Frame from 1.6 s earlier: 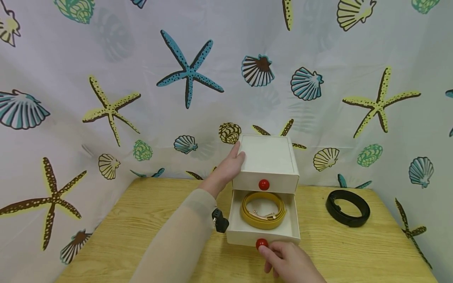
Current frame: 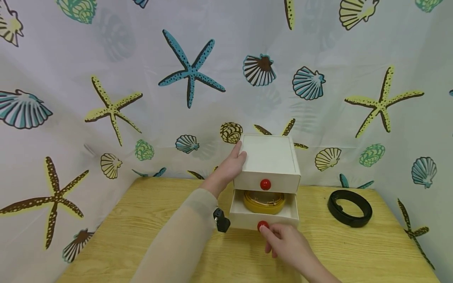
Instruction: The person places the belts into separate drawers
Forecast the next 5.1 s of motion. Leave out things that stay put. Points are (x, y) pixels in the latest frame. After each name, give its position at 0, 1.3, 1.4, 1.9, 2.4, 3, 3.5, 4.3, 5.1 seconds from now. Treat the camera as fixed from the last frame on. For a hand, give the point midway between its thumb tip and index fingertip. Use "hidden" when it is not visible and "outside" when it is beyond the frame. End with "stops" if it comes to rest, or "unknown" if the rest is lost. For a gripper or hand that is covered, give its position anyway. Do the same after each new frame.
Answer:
white drawer with red knob: (264, 222) (265, 205) (265, 204) (265, 200) stops
right hand: (247, 226) (248, 209) (248, 208) (248, 205) (248, 203) (248, 203) (247, 203) (248, 212) (248, 214)

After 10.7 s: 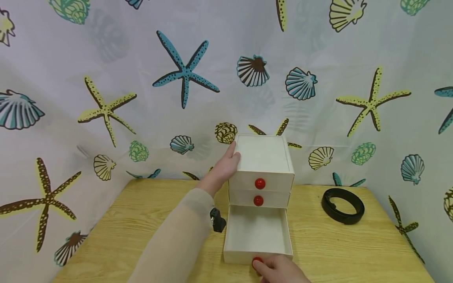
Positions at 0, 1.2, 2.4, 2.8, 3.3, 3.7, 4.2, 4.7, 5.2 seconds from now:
right hand: (242, 257) (255, 254) (281, 224) (288, 213) (296, 204) (301, 201) (307, 199) (310, 199) (312, 199)

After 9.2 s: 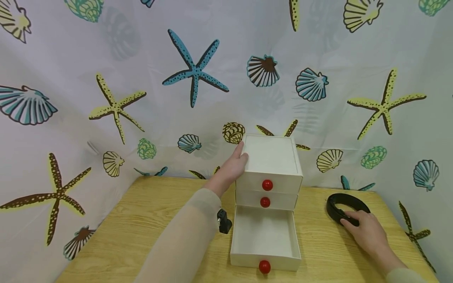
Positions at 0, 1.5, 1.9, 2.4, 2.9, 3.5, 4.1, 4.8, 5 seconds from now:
coiled black belt: (348, 211) (332, 215) (327, 219) (319, 223) (304, 226) (286, 228) (275, 230) (271, 230) (270, 230)
right hand: (319, 208) (307, 217) (304, 222) (297, 228) (285, 232) (270, 233) (259, 234) (255, 232) (254, 231)

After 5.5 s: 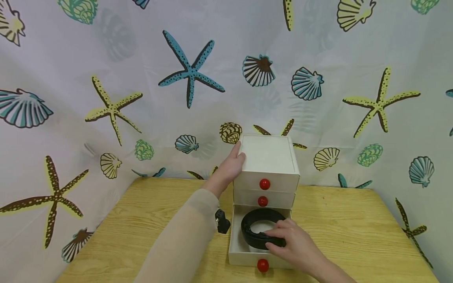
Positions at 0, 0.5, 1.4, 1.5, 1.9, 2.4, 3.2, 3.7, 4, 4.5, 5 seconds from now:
right hand: (249, 231) (246, 230) (245, 233) (245, 233) (244, 233) (245, 226) (251, 234) (257, 243) (257, 249) (252, 258) (251, 260)

